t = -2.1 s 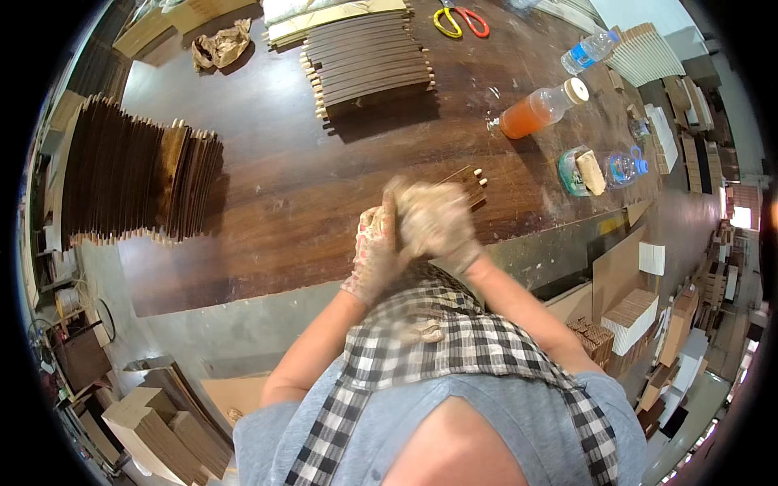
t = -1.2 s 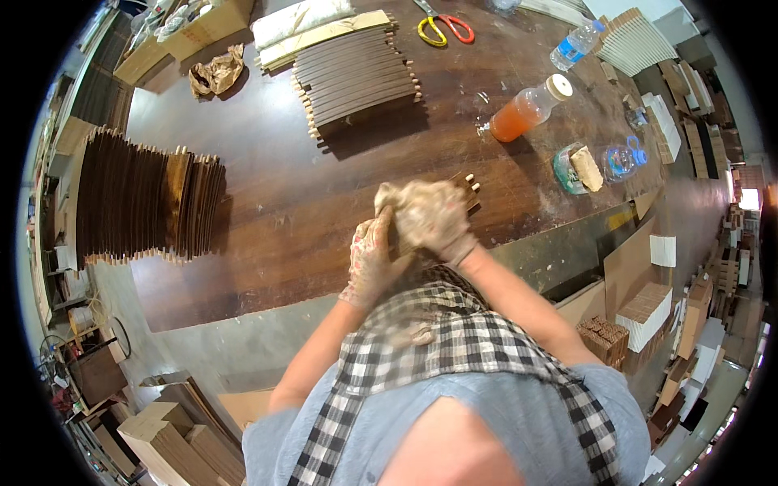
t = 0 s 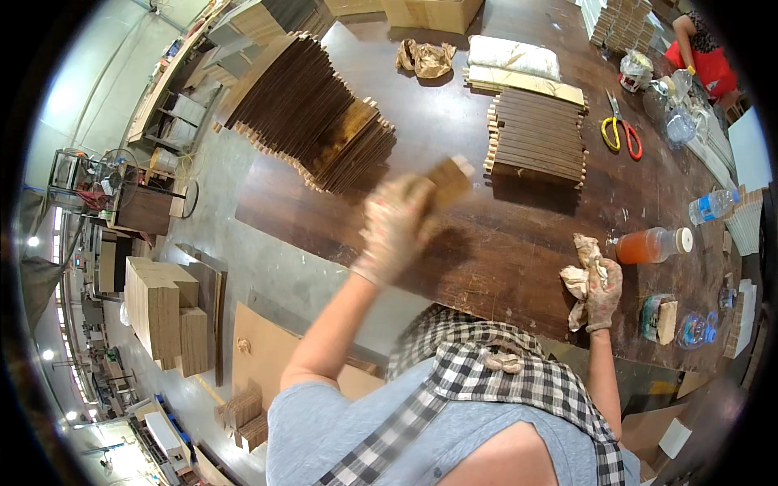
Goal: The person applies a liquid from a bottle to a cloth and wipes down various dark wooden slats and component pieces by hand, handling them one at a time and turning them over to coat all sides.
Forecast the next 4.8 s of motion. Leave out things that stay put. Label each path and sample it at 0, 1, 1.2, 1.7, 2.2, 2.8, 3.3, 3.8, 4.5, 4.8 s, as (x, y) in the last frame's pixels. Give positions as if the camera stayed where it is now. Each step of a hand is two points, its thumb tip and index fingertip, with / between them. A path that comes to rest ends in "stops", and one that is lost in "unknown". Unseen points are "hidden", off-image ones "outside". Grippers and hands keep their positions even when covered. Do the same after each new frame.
crumpled stained cloth: (581, 279) (574, 294) (524, 262) (516, 260) (542, 262) (611, 303) (532, 276) (537, 275) (601, 283) (539, 276)
dark wooden slat with dowels: (438, 188) (329, 132) stops
dark wooden slat with dowels: (535, 176) (529, 263) (536, 266) (544, 268) (541, 274) (548, 284) (577, 288) (575, 285) (557, 290) (552, 287)
left hand: (431, 221)/(426, 186) (492, 269)/(484, 224) (508, 285)/(501, 228) (508, 286)/(506, 227) (506, 287)/(513, 232) (499, 297)/(516, 282) (510, 299)/(526, 248) (537, 295)/(553, 245) (514, 302)/(532, 248) (514, 297)/(529, 245)
right hand: (591, 272)/(598, 264) (586, 275)/(589, 266) (533, 257)/(537, 249) (512, 258)/(516, 253) (552, 259)/(560, 250) (626, 297)/(629, 294) (540, 277)/(549, 268) (532, 279)/(547, 268) (603, 288)/(612, 288) (535, 276)/(544, 267)

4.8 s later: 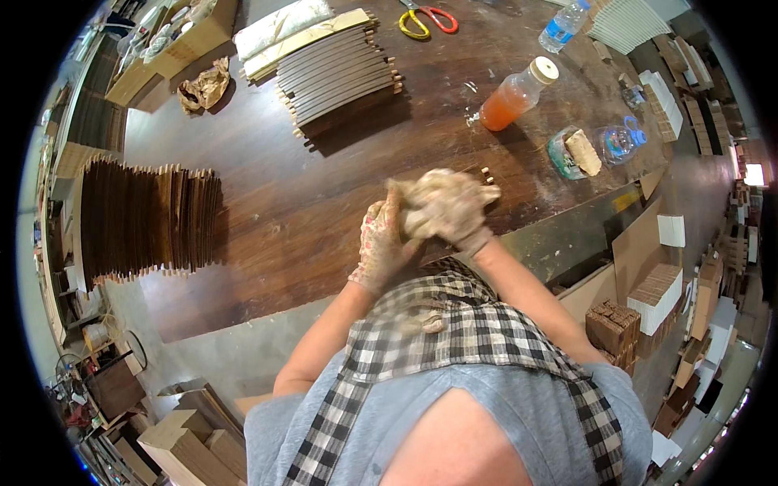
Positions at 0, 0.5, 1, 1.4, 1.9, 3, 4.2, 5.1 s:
crumpled stained cloth: (425, 200) (462, 205) (452, 209) (449, 202) (441, 207) (462, 197) (413, 201) (401, 175)
dark wooden slat with dowels: (442, 203) (434, 206) (438, 194) (437, 193) (436, 188) (422, 195) (167, 212) (167, 212)
dark wooden slat with dowels: (350, 114) (350, 114) (350, 114) (350, 114) (350, 114) (350, 114) (411, 121) (413, 195)
left hand: (417, 234)/(393, 181) (423, 243)/(408, 197) (427, 249)/(412, 198) (424, 243)/(410, 195) (424, 242)/(408, 194) (423, 225)/(400, 181) (379, 159)/(355, 132) (407, 234)/(366, 189)
right hand: (421, 203)/(424, 190) (468, 200)/(475, 188) (451, 208)/(461, 200) (447, 201)/(458, 197) (443, 205)/(451, 195) (470, 185)/(474, 180) (395, 188)/(392, 169) (411, 183)/(417, 169)

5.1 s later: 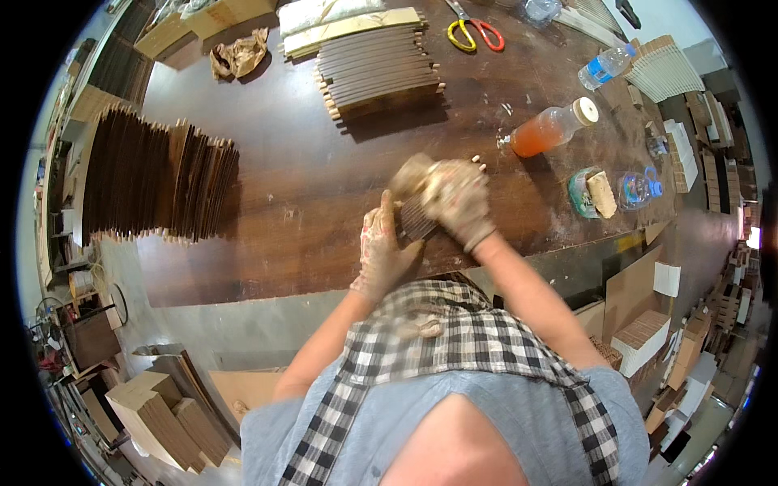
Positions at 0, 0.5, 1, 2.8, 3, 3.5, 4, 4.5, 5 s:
crumpled stained cloth: (422, 181) (445, 170) (512, 185) (408, 203) (424, 214) (399, 194) (405, 160) (406, 204) (414, 214)
dark wooden slat with dowels: (434, 204) (427, 211) (422, 205) (419, 235) (415, 228) (422, 227) (430, 224) (435, 237) (432, 237)
left hand: (417, 240)/(386, 189) (408, 246)/(387, 195) (378, 209)/(359, 180) (396, 216)/(393, 196) (394, 218)/(389, 189) (392, 218)/(382, 179) (384, 216)/(372, 178) stops
right hand: (431, 191)/(439, 177) (454, 175)/(463, 167) (522, 171)/(523, 160) (411, 207)/(411, 199) (419, 210)/(421, 203) (399, 197)/(400, 191) (410, 153)/(412, 143) (404, 209)/(399, 197) (416, 210)/(410, 195)

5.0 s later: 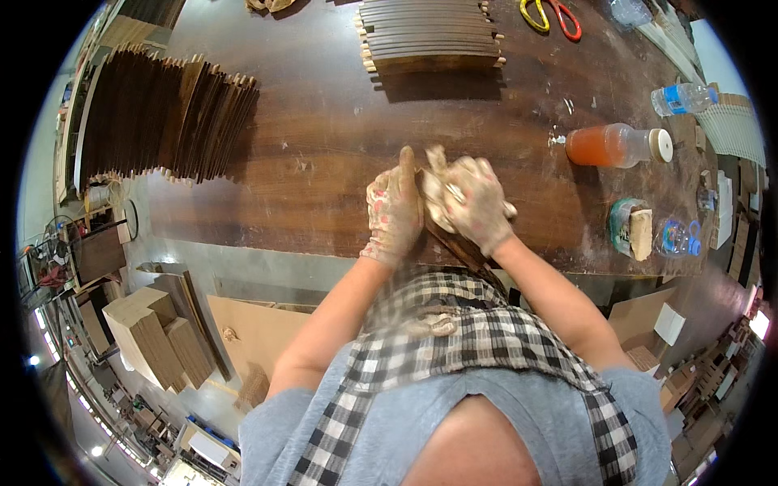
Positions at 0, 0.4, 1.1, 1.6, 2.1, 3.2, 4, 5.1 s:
crumpled stained cloth: (440, 194) (456, 203) (543, 221) (537, 204) (474, 149) (487, 152) (490, 184) (511, 145)
dark wooden slat with dowels: (451, 231) (449, 228) (447, 212) (442, 190) (440, 224) (204, 101) (184, 112) (184, 112)
dark wooden slat with dowels: (435, 63) (435, 63) (435, 63) (435, 63) (435, 63) (435, 63) (437, 149) (430, 180)
left hand: (412, 187)/(405, 147) (415, 188)/(404, 147) (402, 186)/(395, 146) (436, 222)/(428, 178) (416, 210)/(459, 221) (199, 145)/(180, 108) (397, 164)/(384, 131) (393, 206)/(399, 183)
right hand: (443, 191)/(440, 173) (445, 194)/(448, 184) (542, 216)/(548, 212) (545, 198)/(551, 195) (471, 153)/(477, 145) (502, 146)/(505, 138) (497, 160)/(511, 128) (505, 144)/(513, 141)

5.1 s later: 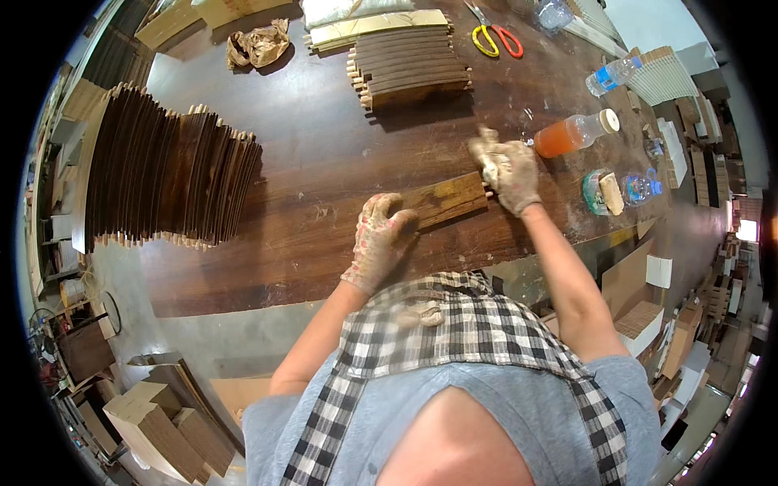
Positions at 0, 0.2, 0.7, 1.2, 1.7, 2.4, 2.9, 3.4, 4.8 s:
crumpled stained cloth: (490, 158) (459, 172) (439, 188) (448, 181) (479, 194) (451, 206) (509, 192) (453, 200) (480, 168)
dark wooden slat with dowels: (440, 202) (424, 204) (421, 207) (425, 204) (436, 208) (436, 216) (445, 206) (443, 219) (446, 205)
left hand: (408, 235)/(412, 212) (397, 232)/(404, 215) (399, 230)/(404, 218) (394, 229)/(392, 214) (399, 237)/(395, 195) (412, 242)/(404, 195) (420, 255)/(436, 235) (428, 246)/(412, 198) (425, 242)/(413, 188)
right hand: (485, 159)/(490, 155) (467, 170)/(467, 161) (436, 180)/(438, 175) (456, 170)/(460, 161) (483, 192)/(487, 186) (463, 195)/(465, 185) (519, 188)/(521, 180) (465, 193)/(468, 183) (486, 166)/(493, 155)

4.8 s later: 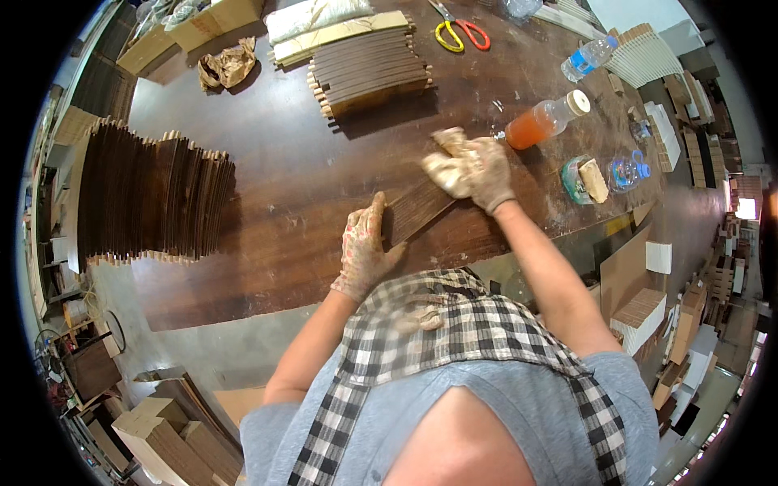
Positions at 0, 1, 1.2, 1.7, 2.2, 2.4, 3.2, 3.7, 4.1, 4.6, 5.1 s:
crumpled stained cloth: (451, 166) (476, 193) (473, 194) (417, 189) (478, 171) (478, 176) (411, 140) (435, 212) (482, 182) (455, 164) (499, 177)
dark wooden slat with dowels: (419, 207) (421, 207) (420, 205) (415, 207) (435, 198) (344, 168) (166, 193) stops
dark wooden slat with dowels: (381, 98) (381, 98) (381, 98) (381, 98) (381, 98) (381, 98) (376, 100) (428, 114) (430, 170) (421, 199) (427, 202)
left hand: (399, 245)/(380, 192) (396, 249)/(385, 199) (396, 248)/(384, 198) (391, 250)/(376, 196) (417, 229)/(410, 189) (329, 212)/(308, 174) (356, 126)/(318, 105) (421, 156)/(394, 109) (408, 206)/(389, 151) (405, 231)/(382, 180) (383, 223)/(388, 203)
right hand: (457, 163)/(465, 152) (455, 175)/(464, 174) (449, 176)/(463, 172) (430, 186)/(433, 173) (490, 173)/(490, 160) (490, 174)/(491, 164) (417, 125)/(427, 93) (431, 198)/(419, 178) (487, 167)/(481, 157) (464, 167)/(470, 155) (510, 167)/(509, 160)

